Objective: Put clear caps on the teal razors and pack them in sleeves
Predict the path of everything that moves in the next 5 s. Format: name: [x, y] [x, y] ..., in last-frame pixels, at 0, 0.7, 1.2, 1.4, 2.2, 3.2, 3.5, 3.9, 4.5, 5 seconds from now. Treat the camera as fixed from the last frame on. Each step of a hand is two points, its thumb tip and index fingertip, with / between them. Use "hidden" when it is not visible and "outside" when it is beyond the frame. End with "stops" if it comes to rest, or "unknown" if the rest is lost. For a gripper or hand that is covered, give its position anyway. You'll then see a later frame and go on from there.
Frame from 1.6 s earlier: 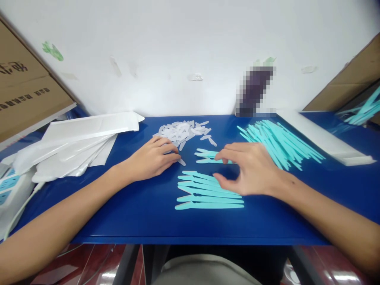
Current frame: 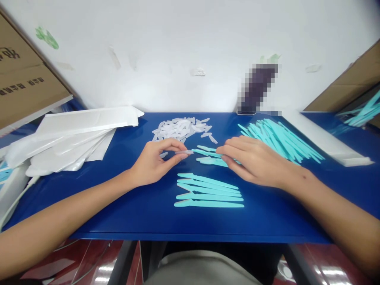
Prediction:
teal razor: [208, 186] [208, 186] [208, 186] [208, 186] [208, 186] [208, 186] [208, 186] [208, 186] [211, 175] [219, 158]
teal razor: [208, 180] [208, 180] [208, 180] [208, 180] [212, 170] [215, 151] [210, 153] [212, 156] hidden hidden
clear cap: [186, 152] [190, 153] [195, 150] [200, 151] hidden hidden hidden hidden hidden hidden
clear cap: hidden hidden hidden hidden hidden [179, 151] [183, 152] [191, 155] hidden hidden
left hand: [187, 156]/[186, 152] [187, 156]/[187, 154] [183, 159]/[181, 151] [169, 155]/[163, 153] [177, 154]/[184, 152] [174, 153]/[171, 157] [177, 155]/[176, 157] [188, 162]/[192, 145] [184, 161]/[192, 161] [183, 160]/[184, 160]
right hand: [226, 157]/[219, 159] [228, 154]/[220, 156] [222, 155]/[215, 154] [225, 152]/[219, 150] [220, 171]/[218, 174] [223, 153]/[217, 152] [220, 156]/[215, 156] [220, 158]/[217, 157] [217, 177]/[216, 180] [222, 160]/[216, 161]

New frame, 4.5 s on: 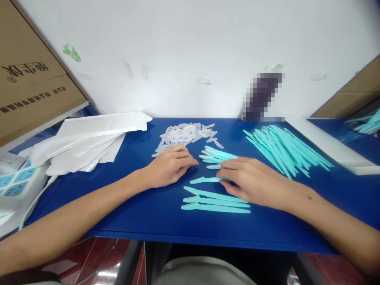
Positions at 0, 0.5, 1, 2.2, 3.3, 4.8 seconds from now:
teal razor: [217, 202] [217, 202] [217, 202] [217, 202] [217, 202] [217, 185]
teal razor: [216, 196] [216, 196] [216, 196] [220, 172] stops
teal razor: [217, 180] [225, 162] [219, 167] hidden hidden hidden
clear cap: hidden hidden hidden [195, 151] [193, 172] [204, 168]
left hand: [191, 165]/[199, 165] [189, 164]/[191, 164] [193, 167]/[196, 169] [184, 159]/[195, 156] [192, 172]/[191, 173] [182, 160]/[183, 161]
right hand: [223, 181]/[222, 185] [229, 165]/[222, 166] [224, 168]/[214, 168] [227, 177]/[225, 179] [228, 174]/[224, 177] [223, 187]/[225, 192]

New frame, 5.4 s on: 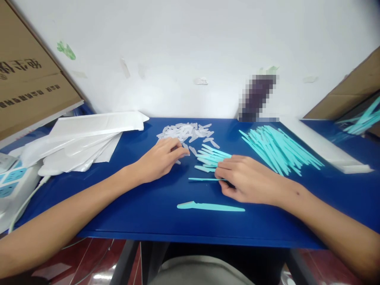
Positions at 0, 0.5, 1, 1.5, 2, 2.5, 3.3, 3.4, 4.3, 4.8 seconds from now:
teal razor: [211, 207] [211, 207] [211, 207] [211, 207] [209, 199] [220, 178] [221, 182] [223, 181] hidden hidden
clear cap: [185, 146] [193, 173] [194, 173] [197, 175] [196, 173] hidden hidden hidden hidden hidden
clear cap: hidden hidden hidden hidden [182, 164] [187, 179] [200, 182] [203, 179] hidden hidden
bunch of capped teal razors: hidden hidden hidden hidden hidden [215, 162] [215, 162] [217, 166] [209, 175] [213, 182]
left hand: [180, 156]/[189, 155] [190, 174]/[191, 176] [191, 172]/[191, 174] [192, 171]/[189, 171] [176, 164]/[178, 166] [179, 180]/[175, 184] [198, 187]/[191, 182] [197, 184]/[191, 178] [199, 184]/[199, 169] [205, 186]/[202, 182]
right hand: [222, 179]/[228, 185] [234, 177]/[239, 182] [234, 177]/[240, 182] [220, 176]/[226, 180] [214, 200]/[221, 204] [230, 179]/[235, 187] [224, 183]/[231, 186] [224, 181]/[227, 173] [217, 182]/[205, 173] [214, 181]/[212, 181]

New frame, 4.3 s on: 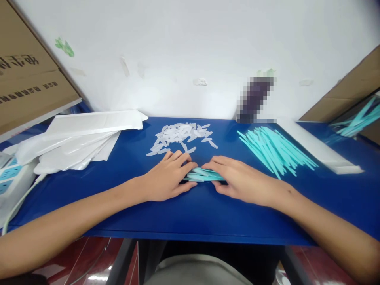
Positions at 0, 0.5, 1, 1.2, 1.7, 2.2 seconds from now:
bunch of capped teal razors: [208, 174] [212, 181] [256, 141] [270, 134] [242, 144] [226, 156]
long white sleeve: [97, 123] [97, 123] [97, 123] [97, 123] [92, 124] [83, 76]
left hand: [197, 184]/[198, 169] [203, 186]/[201, 182] [189, 159]/[197, 149] [166, 137]/[168, 128] [130, 127]/[123, 114] [83, 84]/[88, 77]
right hand: [215, 182]/[203, 172] [212, 181]/[210, 180] [232, 144]/[236, 140] [237, 131]/[249, 133] [218, 145]/[231, 157] [213, 160]/[231, 164]

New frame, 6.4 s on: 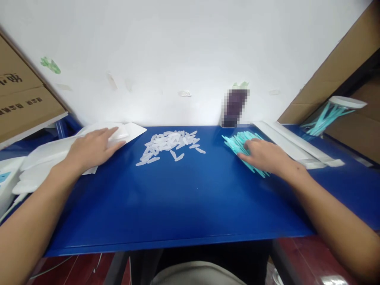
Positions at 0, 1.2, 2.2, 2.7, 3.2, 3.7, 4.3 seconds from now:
bunch of uncapped teal razors: [248, 154] [191, 177] [194, 179] [193, 181] [193, 181] [195, 178] [193, 181]
left hand: [123, 142]/[117, 130] [168, 175]/[179, 173] [180, 194]/[191, 187] [178, 191]/[187, 195] [176, 179]/[161, 184] [178, 181]/[164, 185] [181, 181]/[167, 182]
right hand: [238, 152]/[247, 153] [191, 188]/[190, 172] [198, 180]/[192, 180] [199, 186]/[194, 187] [195, 203]/[188, 201] [192, 201]/[190, 204] [196, 192]/[197, 195]

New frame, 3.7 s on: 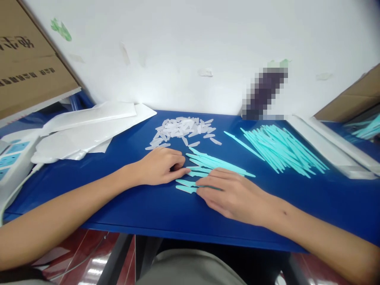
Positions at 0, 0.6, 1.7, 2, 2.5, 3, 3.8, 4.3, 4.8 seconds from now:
teal razor: [242, 145] [242, 145] [242, 145] [242, 145] [242, 145] [242, 145] [240, 143] [248, 151] [216, 155]
left hand: [189, 171]/[173, 173] [193, 171]/[177, 170] [185, 173]/[196, 169] [186, 175]/[195, 169] [187, 166]/[196, 159] [188, 171]/[198, 163] [188, 172]/[197, 156] stops
right hand: [204, 195]/[201, 197] [210, 186]/[210, 189] [217, 169]/[210, 171] [217, 169]/[210, 171] [213, 176]/[206, 176] [215, 169]/[207, 168] [236, 148]/[235, 148] [237, 153]/[243, 157] [211, 173]/[210, 155]

